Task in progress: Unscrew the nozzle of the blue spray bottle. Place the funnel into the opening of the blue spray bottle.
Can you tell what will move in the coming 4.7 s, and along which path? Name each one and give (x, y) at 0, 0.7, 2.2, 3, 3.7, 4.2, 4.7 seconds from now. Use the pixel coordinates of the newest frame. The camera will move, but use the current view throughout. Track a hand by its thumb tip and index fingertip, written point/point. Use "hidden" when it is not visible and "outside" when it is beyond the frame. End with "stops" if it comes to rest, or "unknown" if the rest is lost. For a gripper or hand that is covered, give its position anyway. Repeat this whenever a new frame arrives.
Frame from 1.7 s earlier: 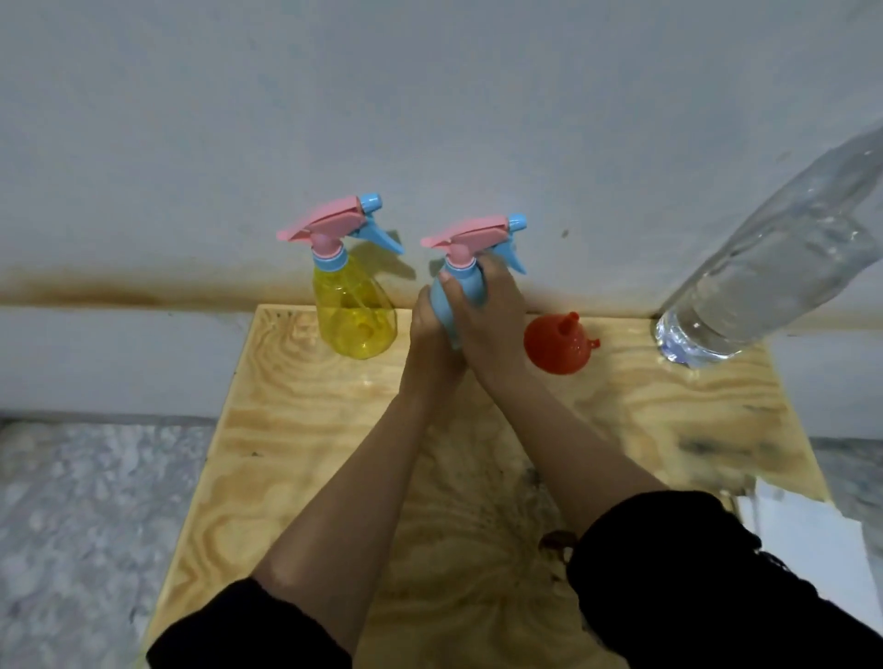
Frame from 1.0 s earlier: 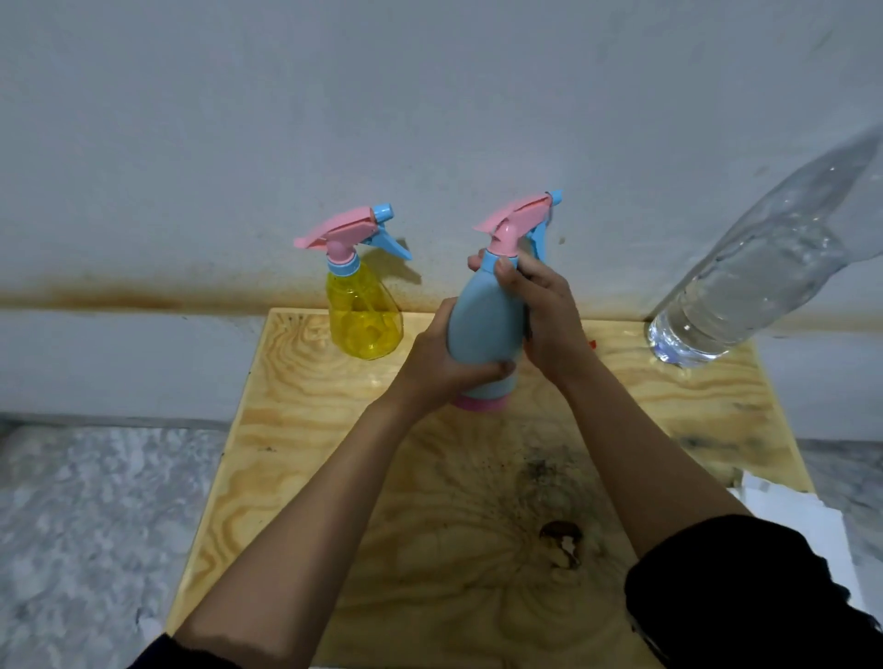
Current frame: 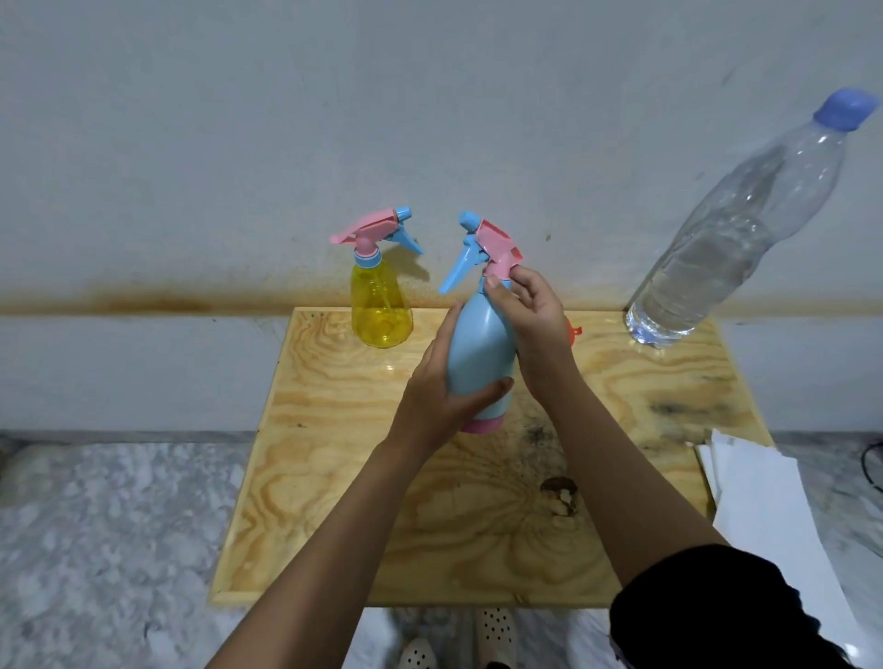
light blue spray bottle body: (481, 356) (482, 385) (425, 406) stops
pink and blue spray nozzle: (494, 248) (539, 227) (481, 403) stops
red plastic funnel: (573, 332) (573, 332) (573, 332) (543, 354) (484, 395) (462, 403) (455, 387)
left hand: (514, 376)/(457, 297) (501, 403)/(468, 326) (456, 426)/(395, 372) (460, 427)/(399, 377) (453, 418)/(413, 371) (456, 417)/(422, 374) (451, 418)/(421, 369)
right hand: (483, 280)/(491, 272) (523, 266)/(507, 255) (543, 358)/(579, 339) (519, 369)/(550, 329) (463, 418)/(476, 351) (442, 418)/(466, 369) (430, 386)/(446, 347)

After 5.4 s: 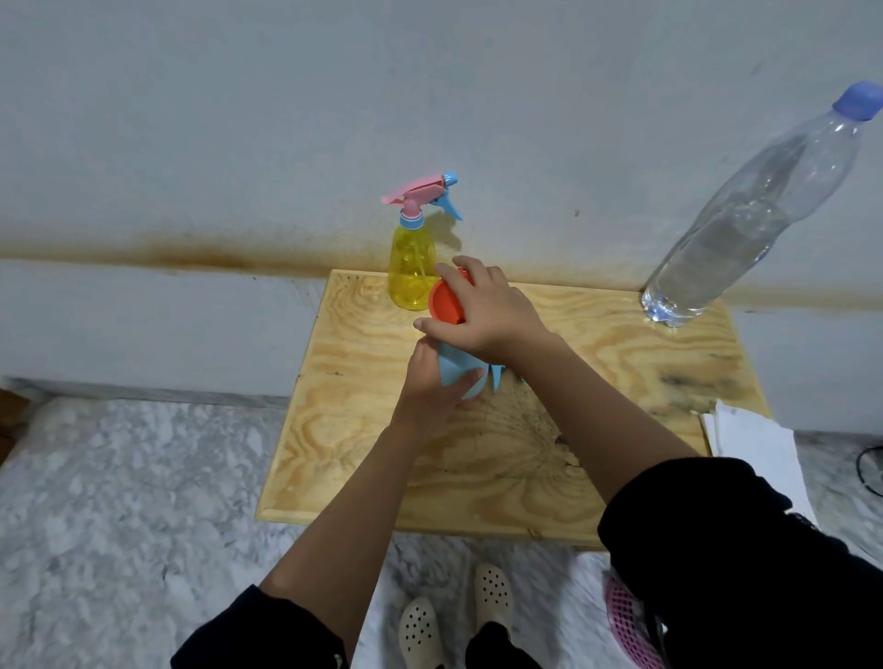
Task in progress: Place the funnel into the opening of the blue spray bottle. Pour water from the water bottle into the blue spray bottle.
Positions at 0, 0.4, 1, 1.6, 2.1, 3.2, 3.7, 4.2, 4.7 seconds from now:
red plastic funnel: (448, 299) (450, 300) (467, 307) stops
large clear water bottle: (748, 218) (748, 218) (748, 218) (748, 218) (762, 217) (747, 220) (731, 260) (717, 362) (720, 382)
blue bottle cap: (860, 99) (860, 99) (860, 99) (860, 99) (860, 99) (874, 94) outside outside outside
left hand: (488, 363)/(447, 325) (485, 368)/(449, 327) (488, 447)/(460, 443) (653, 334)/(622, 317) (778, 225)/(746, 194) (797, 236)/(740, 173) (779, 283)/(721, 212) (772, 403)/(700, 305) (773, 436)/(709, 324)
right hand: (417, 315)/(438, 258) (415, 318)/(440, 252) (586, 431)/(596, 429) (709, 371)/(713, 361) (822, 148)/(861, 109) (833, 108)/(845, 81) (841, 147)/(854, 124) (841, 258)/(855, 228) (851, 307)/(877, 276)

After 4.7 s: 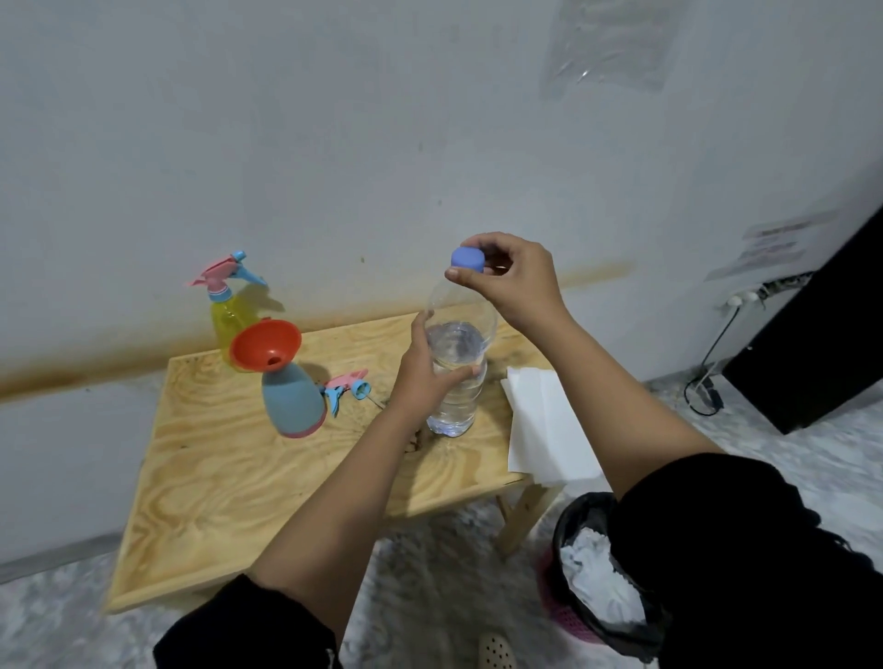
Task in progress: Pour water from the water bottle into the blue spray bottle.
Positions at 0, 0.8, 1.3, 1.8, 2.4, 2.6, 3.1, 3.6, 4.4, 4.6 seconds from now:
large clear water bottle: (458, 345) (450, 340) (446, 343) (452, 336) (441, 330) (441, 326) (440, 325) (444, 321) (397, 297) (402, 298)
blue bottle cap: (468, 258) (457, 248) (449, 255) (459, 242) (460, 216) (506, 264) (468, 443) (468, 451) stops
left hand: (483, 366)/(431, 308) (474, 359)/(424, 307) (467, 365)/(427, 309) (476, 353)/(420, 304) (466, 351)/(412, 298) (465, 352)/(413, 299) (459, 354)/(404, 305) (463, 344)/(410, 291) (398, 259)/(325, 239) (368, 249)/(300, 249)
right hand: (447, 269)/(460, 250) (436, 256)/(459, 240) (452, 261)/(446, 234) (449, 250)/(452, 226) (457, 219)/(455, 202) (498, 271)/(502, 253) (463, 455)/(462, 435) (445, 412)/(469, 387) (415, 349)/(419, 277) (421, 335)/(414, 261)

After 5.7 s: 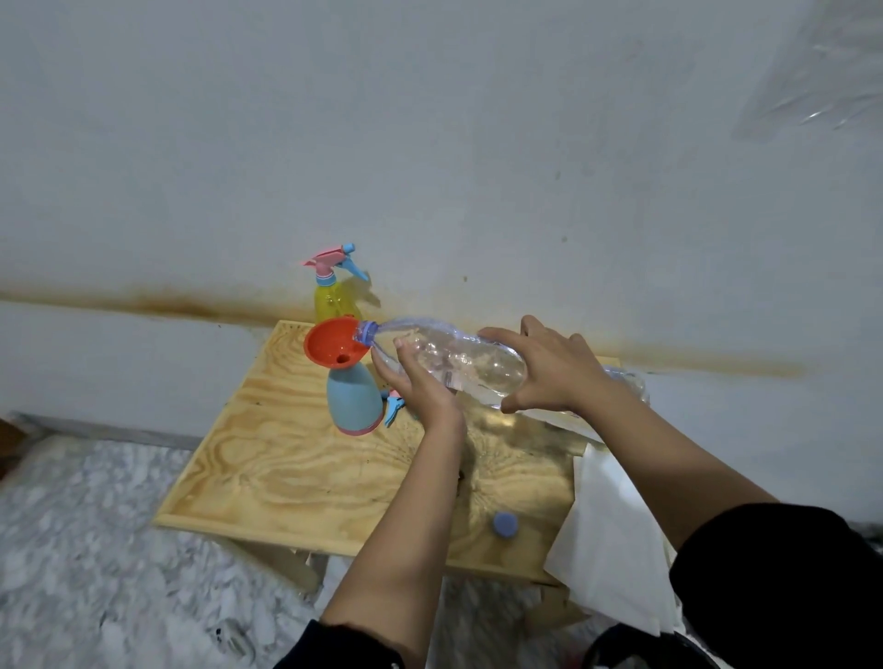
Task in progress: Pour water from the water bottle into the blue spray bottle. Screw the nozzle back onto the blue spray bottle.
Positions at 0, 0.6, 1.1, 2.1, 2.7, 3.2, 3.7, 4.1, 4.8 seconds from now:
large clear water bottle: (490, 367) (489, 365) (492, 368) (516, 345) (554, 350) (555, 357) stops
left hand: (399, 342)/(378, 346) (402, 339)/(380, 343) (406, 336)/(385, 342) (521, 285)/(472, 244) (587, 342)/(552, 274) (587, 368)/(559, 288) (585, 360)/(554, 280) (525, 400)/(494, 358) (326, 433)/(304, 418)
right hand: (499, 402)/(479, 328) (504, 400)/(482, 326) (506, 402)/(484, 328) (501, 399)/(543, 325) (519, 399)/(562, 346) (517, 408)/(568, 352) (532, 414)/(572, 363) (536, 460)/(543, 454) (366, 424)/(401, 392)

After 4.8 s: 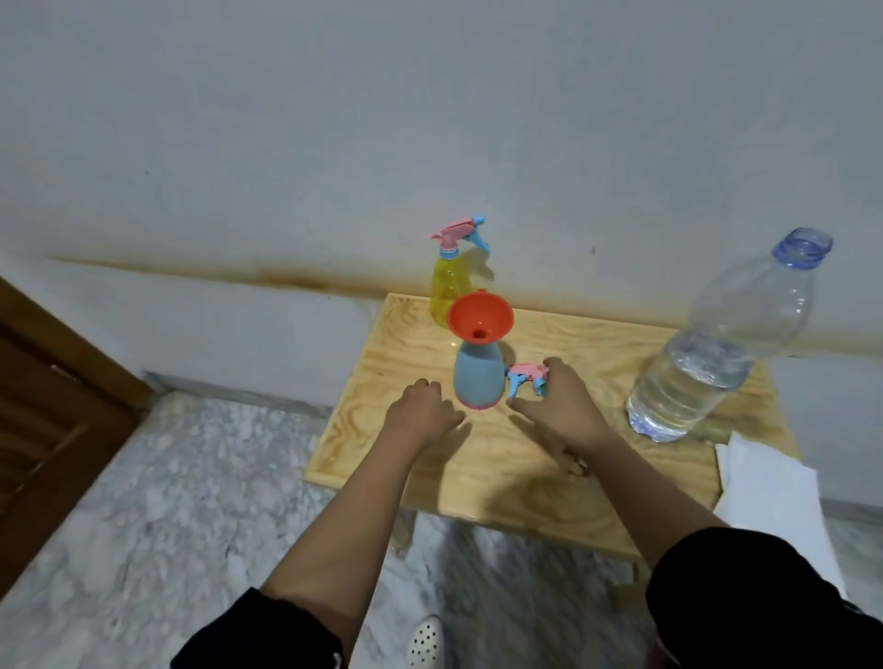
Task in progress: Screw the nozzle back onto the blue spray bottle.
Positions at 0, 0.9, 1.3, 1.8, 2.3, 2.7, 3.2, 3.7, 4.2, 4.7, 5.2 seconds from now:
pink and blue spray nozzle: (527, 374) (527, 374) (527, 374) (527, 374) (527, 374) (527, 374) (527, 374) (528, 373) (539, 284) (496, 234) (490, 321)
red plastic funnel: (480, 317) (463, 308) (462, 302) (465, 293) (563, 329) (577, 360) (553, 367) stops
left hand: (464, 407)/(437, 391) (489, 362)/(474, 344) (487, 361)/(476, 340) (487, 358)/(476, 333) (488, 366)/(474, 334) (492, 366)/(472, 338) (491, 367)/(472, 335) (487, 370)/(468, 337) (491, 364)/(473, 336) (489, 369)/(474, 336) (498, 372)/(470, 342)
right hand: (509, 401)/(538, 369) (444, 329)/(489, 294) (449, 325)/(489, 289) (454, 318)/(503, 279) (551, 351)/(591, 329) (557, 386)/(599, 365) (556, 360)/(591, 332) (535, 383)/(547, 374) (525, 302)/(537, 292) (481, 252)/(494, 234) (484, 335)/(490, 320)

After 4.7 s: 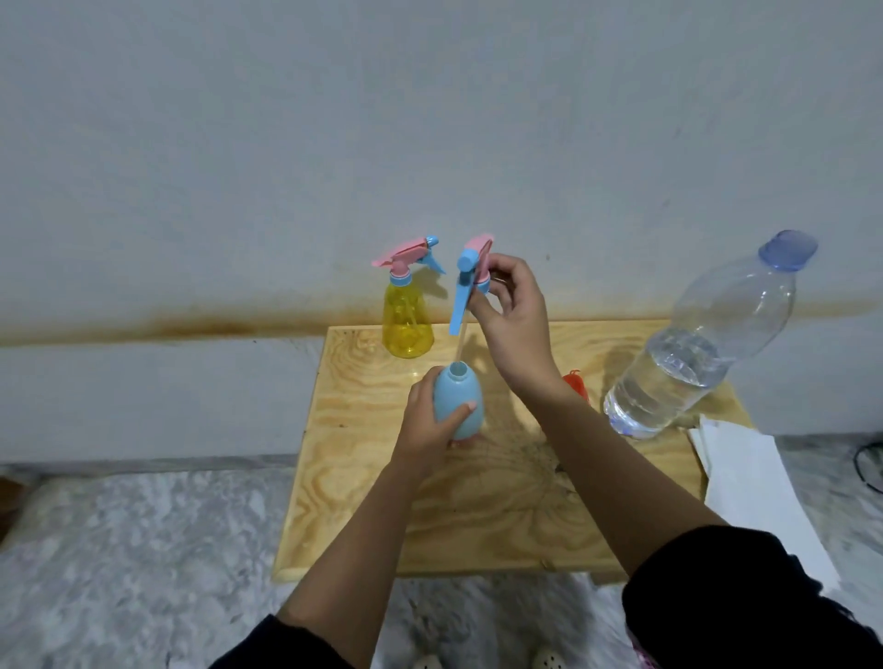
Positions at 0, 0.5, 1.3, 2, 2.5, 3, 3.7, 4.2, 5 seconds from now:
light blue spray bottle body: (458, 401) (456, 401) (480, 401) (483, 393) (465, 394) (462, 395) (472, 407) (490, 420) (541, 471)
pink and blue spray nozzle: (476, 262) (466, 352) (501, 317) (502, 283) (488, 283) (496, 286) (510, 292) (508, 313) (520, 340)
left hand: (471, 402)/(446, 367) (486, 406)/(439, 372) (497, 415)/(462, 352) (507, 406)/(477, 329) (492, 404)/(454, 328) (485, 406)/(450, 332) (497, 444)/(462, 340) (520, 461)/(471, 362) (583, 505)/(511, 417)
right hand: (462, 285)/(475, 264) (463, 367)/(466, 350) (489, 343)/(485, 335) (482, 317)/(501, 310) (474, 317)/(487, 317) (473, 317)/(477, 312) (494, 324)/(480, 318) (497, 339)/(484, 341) (500, 359)/(517, 359)

